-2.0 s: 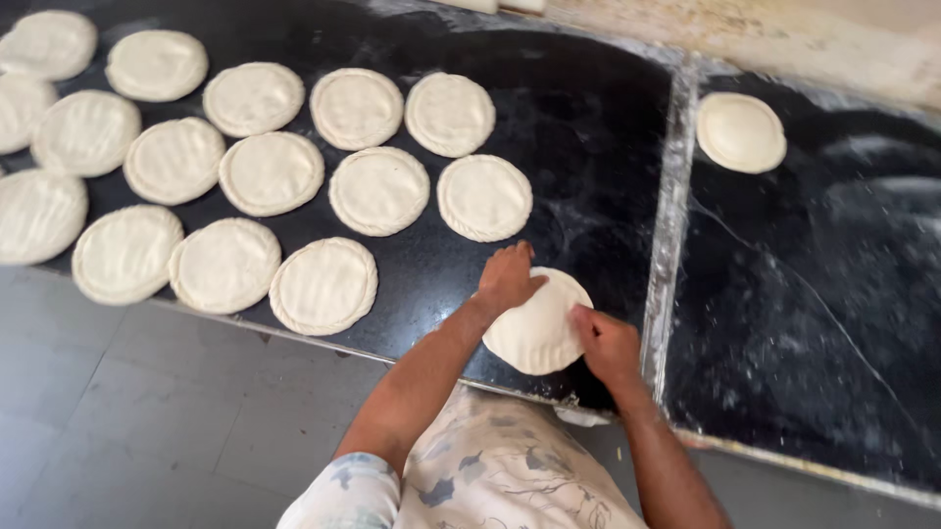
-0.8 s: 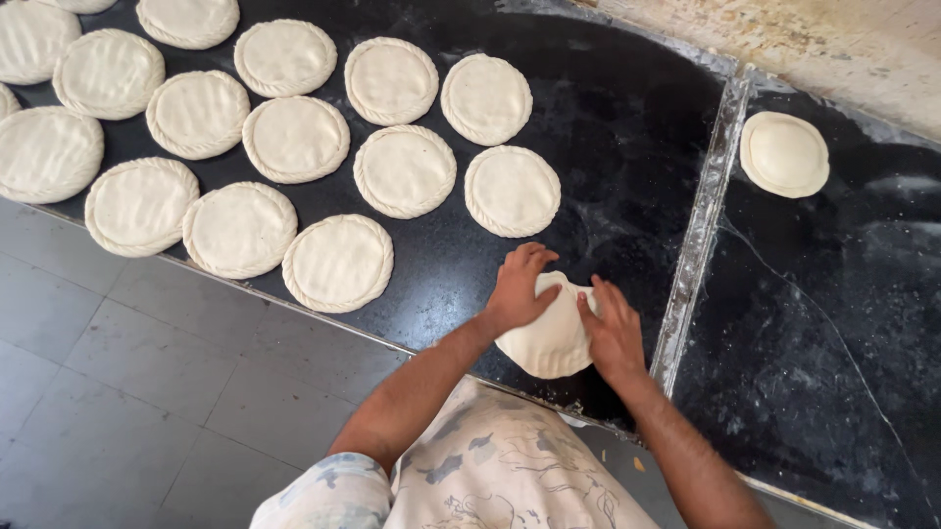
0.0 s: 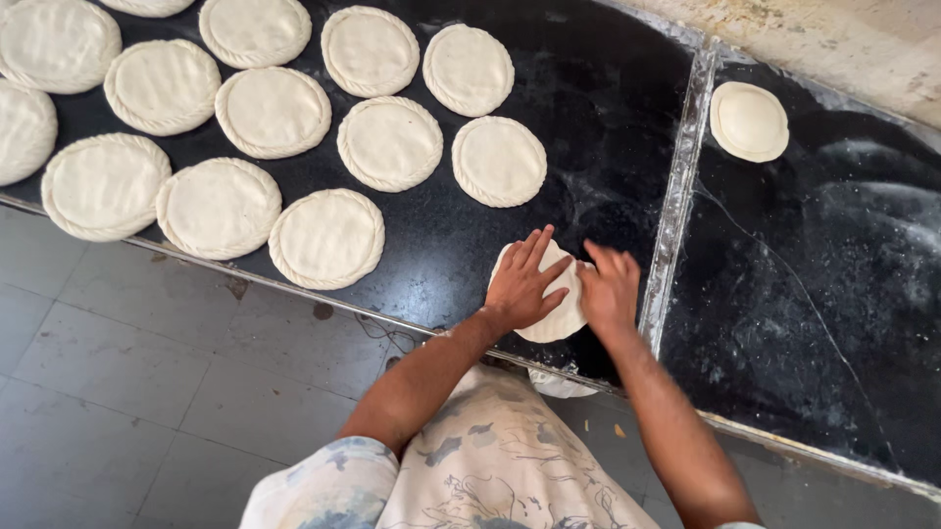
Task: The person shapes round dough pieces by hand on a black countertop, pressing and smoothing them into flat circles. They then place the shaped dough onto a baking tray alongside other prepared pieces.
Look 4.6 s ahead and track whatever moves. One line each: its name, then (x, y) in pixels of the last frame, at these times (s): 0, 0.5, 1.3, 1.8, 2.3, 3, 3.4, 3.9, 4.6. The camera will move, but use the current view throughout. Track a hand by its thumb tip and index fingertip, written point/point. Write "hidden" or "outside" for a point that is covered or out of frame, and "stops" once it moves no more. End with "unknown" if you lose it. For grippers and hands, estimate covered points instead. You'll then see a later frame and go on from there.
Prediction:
left hand: (566, 291)/(572, 256) (567, 288)/(574, 260) (568, 286)/(578, 264) (564, 296)/(576, 269) (564, 295)/(581, 274) stops
right hand: (580, 275)/(577, 267) (582, 284)/(580, 264) (588, 285)/(589, 279) (581, 283)/(589, 281) (584, 291)/(590, 292) (575, 313)/(580, 294) (566, 337)/(578, 304) (568, 329)/(573, 306) (571, 322)/(579, 323)

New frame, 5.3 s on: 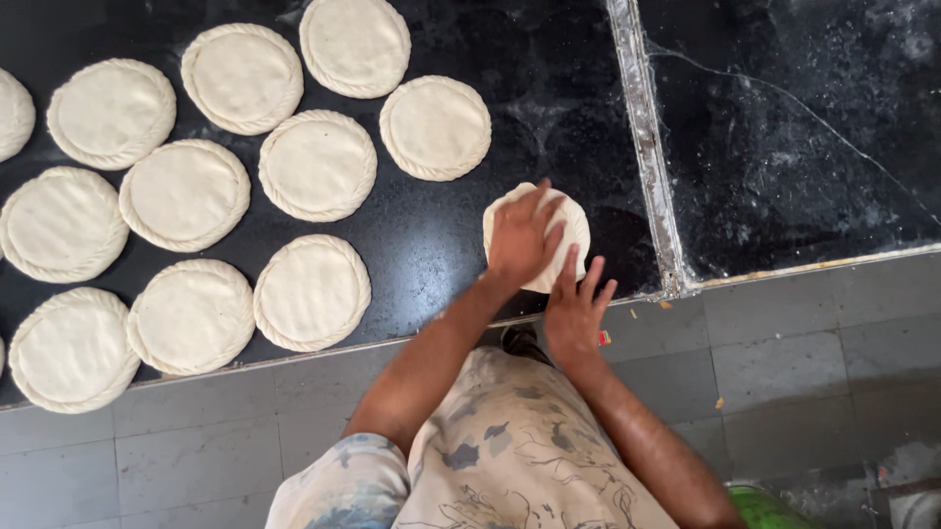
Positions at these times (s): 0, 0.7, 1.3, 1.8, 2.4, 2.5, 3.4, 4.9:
round dough piece with crimped edge: (537, 240) (548, 269) (524, 254) stops
left hand: (562, 223)/(563, 196) (515, 276)/(540, 246) (499, 268)/(455, 250) (548, 259)/(507, 219) stops
right hand: (558, 293)/(565, 273) (538, 284)/(557, 228) (559, 204)/(554, 186) (533, 202)/(521, 195) (549, 209)/(546, 206) (559, 223)/(541, 208) (559, 223)/(556, 213) (584, 266)/(567, 239)

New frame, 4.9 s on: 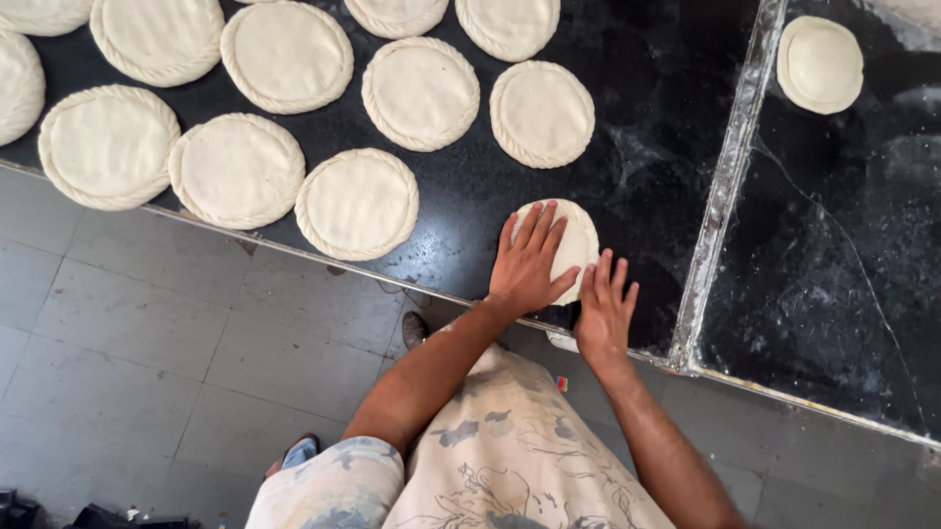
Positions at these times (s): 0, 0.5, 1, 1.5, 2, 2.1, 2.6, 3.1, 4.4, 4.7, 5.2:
round dough piece with crimped edge: (551, 253) (554, 253) (553, 254) (553, 251) (555, 256) (555, 257) (556, 267) (560, 295) (557, 266) stops
left hand: (576, 269)/(560, 218) (577, 270)/(560, 219) (575, 271)/(560, 219) (573, 269)/(560, 218) (577, 264)/(564, 221) (584, 250)/(570, 208) (582, 266)/(572, 232) (557, 301)/(579, 260) (520, 229)/(508, 213) stops
right hand: (593, 297)/(590, 266) (587, 307)/(586, 270) (585, 300)/(583, 278) (587, 293)/(596, 280) (580, 305)/(597, 289) (582, 297)/(589, 294) (577, 277)/(611, 260) (582, 313)/(599, 247) (581, 228)/(573, 219) (588, 243)/(580, 236) (602, 251)/(590, 244)

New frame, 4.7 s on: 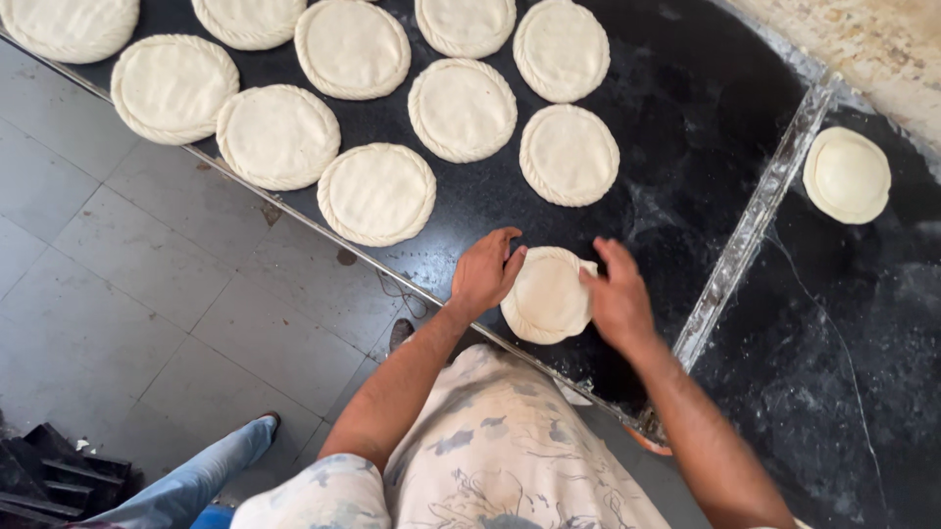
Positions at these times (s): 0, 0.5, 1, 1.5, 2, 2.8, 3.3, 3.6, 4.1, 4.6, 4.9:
right hand: (587, 280)/(580, 271) (599, 291)/(589, 282) (599, 287)/(595, 276) (599, 295)/(600, 275) (594, 305)/(601, 283) (577, 345)/(583, 304) (572, 337)/(582, 309) (589, 320)/(592, 315) (584, 322)/(591, 321) (579, 324)/(587, 322) (574, 328)/(579, 324)

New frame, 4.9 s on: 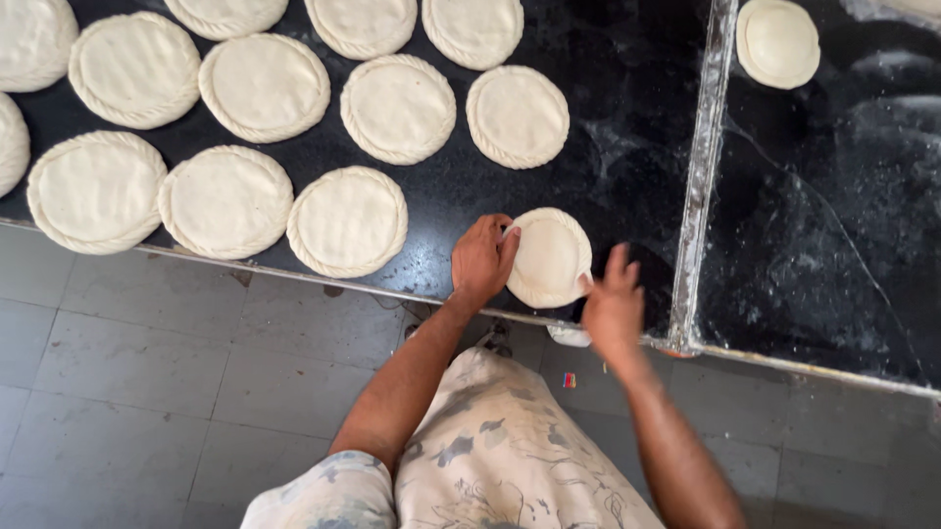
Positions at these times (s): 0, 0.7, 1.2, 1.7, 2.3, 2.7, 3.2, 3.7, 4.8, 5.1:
round dough piece with crimped edge: (547, 257) (549, 256) (550, 254) (550, 255) (548, 256) (550, 258) (553, 261) (591, 265) (595, 254) (593, 254)
left hand: (516, 231)/(510, 223) (517, 229)/(510, 223) (517, 226)/(511, 221) (518, 226)/(511, 221) (516, 227)/(510, 222) (517, 227)/(509, 221) (497, 218)/(496, 210) (495, 219)/(494, 206) (535, 233)/(529, 201) (560, 238)/(566, 196)
right hand: (584, 284)/(587, 278) (597, 295)/(606, 280) (612, 295)/(598, 286) (574, 291)/(585, 299) (580, 320)/(571, 283) (574, 327)/(563, 294) (530, 246)/(543, 225) (595, 269)/(612, 229) (568, 225)/(579, 177) (588, 261)/(589, 226)

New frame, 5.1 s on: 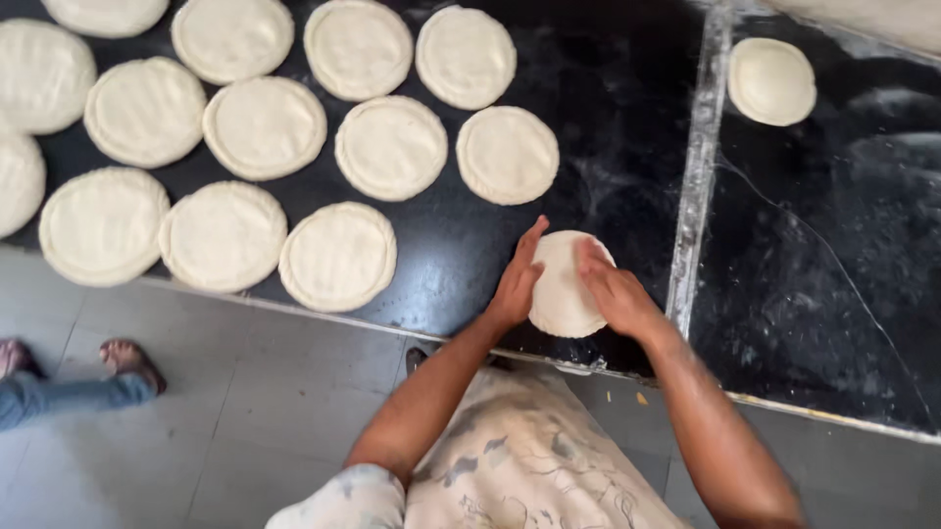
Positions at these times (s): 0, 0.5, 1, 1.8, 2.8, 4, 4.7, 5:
round dough piece with crimped edge: (570, 284) (577, 291) (578, 275) (578, 284) (502, 241) (511, 236) stops
round dough piece with plain edge: (772, 81) (772, 81) (772, 81) (772, 81) (772, 81) (776, 99) (768, 109) (794, 103)
left hand: (536, 268)/(541, 228) (526, 261)/(537, 227) (540, 260)/(549, 220) (506, 258)/(510, 241) (474, 236)/(453, 204) (769, 101)/(745, 88) (757, 105)/(744, 91) (773, 105)/(763, 93)
right hand: (567, 290)/(570, 256) (542, 294)/(559, 245) (541, 312)/(552, 272) (562, 248)/(579, 227) (555, 242)/(554, 223) (830, 94)/(833, 93) (805, 100)/(809, 93) (828, 83)/(831, 87)

